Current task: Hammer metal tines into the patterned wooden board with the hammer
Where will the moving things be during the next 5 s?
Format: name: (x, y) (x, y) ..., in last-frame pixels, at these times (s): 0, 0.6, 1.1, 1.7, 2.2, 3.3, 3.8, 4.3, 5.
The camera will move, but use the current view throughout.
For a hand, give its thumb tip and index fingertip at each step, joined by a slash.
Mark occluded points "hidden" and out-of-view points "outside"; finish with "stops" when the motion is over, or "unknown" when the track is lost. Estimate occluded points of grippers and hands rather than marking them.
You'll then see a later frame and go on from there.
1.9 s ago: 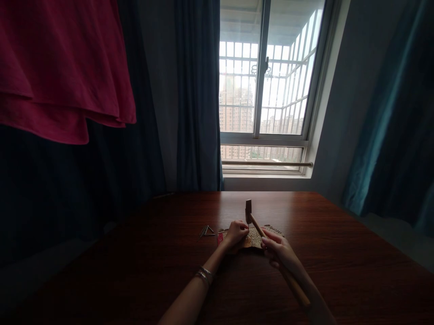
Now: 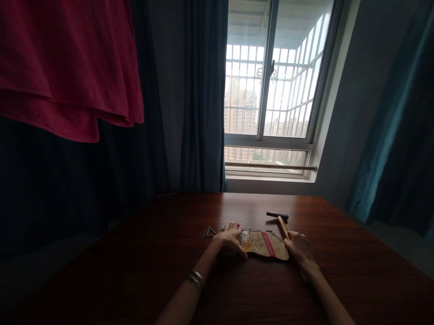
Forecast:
small metal tine: (210, 236) (210, 236) (210, 236) (210, 236) (215, 236) (242, 251) (244, 256) (258, 237) (252, 229)
left hand: (245, 260)/(245, 228) (246, 259)/(246, 229) (244, 259)/(245, 228) (228, 229)/(225, 227) (211, 236)/(213, 238) (238, 254)/(242, 253) (241, 259)/(242, 258) (241, 243)/(246, 238) (245, 228)/(248, 224)
right hand: (288, 238)/(286, 236) (287, 242)/(285, 240) (287, 242)/(286, 243) (287, 239)/(286, 237) (288, 238)/(286, 237) (245, 254)/(244, 257) (246, 260)/(246, 264) (257, 238)/(258, 240) (253, 230)/(253, 231)

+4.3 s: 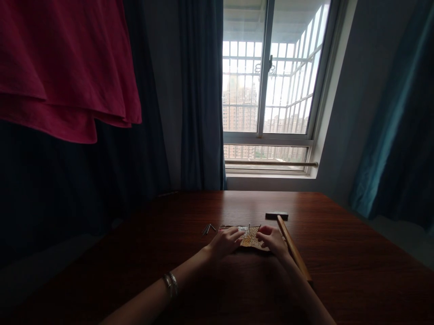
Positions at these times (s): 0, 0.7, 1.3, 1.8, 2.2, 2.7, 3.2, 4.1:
wooden-handled hammer: (287, 237) (287, 237) (287, 237) (287, 237) (287, 237) (287, 237) (289, 236) (272, 237)
small metal tine: (257, 233) (251, 226) stops
left hand: (240, 239)/(246, 234) (245, 225)/(248, 221) (249, 227)/(251, 222) (252, 227)/(253, 225) (252, 227)/(252, 226) stops
right hand: (256, 234)/(257, 236) (253, 227)/(252, 228) (252, 228)/(252, 228) (252, 228)/(252, 228) (253, 228)/(252, 226) (284, 228)/(292, 222) (284, 230)/(285, 230) (265, 227)/(264, 219)

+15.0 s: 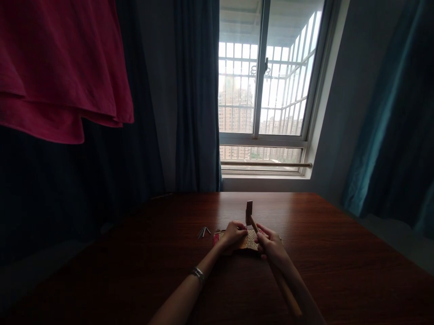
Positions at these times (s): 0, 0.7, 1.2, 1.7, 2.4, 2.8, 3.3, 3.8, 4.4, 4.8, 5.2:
wooden-handled hammer: (262, 241) (261, 244) (260, 241) (260, 243) (281, 236) (284, 236) (287, 235) (285, 238) (286, 241) stops
left hand: (248, 231)/(247, 232) (248, 231)/(247, 232) (248, 231)/(247, 232) (248, 231)/(247, 232) (240, 231)/(244, 225) (244, 230)/(244, 224) (243, 254)/(243, 227) (245, 247)/(242, 224) (244, 248)/(243, 223) (244, 247)/(242, 222) (225, 214)/(226, 214)
right hand: (255, 232)/(256, 223) (255, 232)/(255, 222) (254, 232)/(254, 222) (254, 232)/(254, 223) (272, 228)/(275, 217) unknown

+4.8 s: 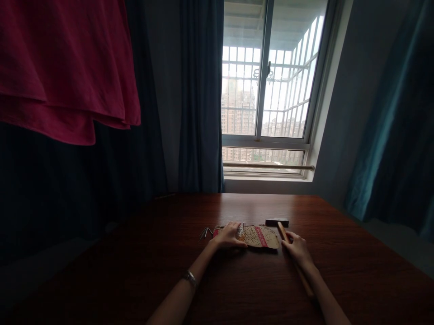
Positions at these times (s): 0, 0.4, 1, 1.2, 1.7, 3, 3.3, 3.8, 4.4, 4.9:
small metal tine: hidden hidden (201, 234) (201, 234) (203, 233) (246, 240) (246, 237) (248, 224) stops
left hand: (246, 248)/(245, 224) (228, 215)/(229, 215) (199, 233)/(201, 233) (200, 233)/(201, 232) (202, 234)/(202, 234) (249, 239)/(247, 241) (248, 237)/(247, 240) (240, 229)/(241, 222) (246, 229)/(246, 227) (246, 227)/(246, 228)
right hand: (285, 241)/(284, 233) (285, 241)/(284, 233) (285, 240)/(284, 233) (285, 240)/(285, 233) (285, 240)/(284, 233) (247, 238)/(244, 239) (246, 236)/(245, 237) (248, 222)/(248, 223) (248, 224)/(246, 225) (248, 224)/(246, 225)

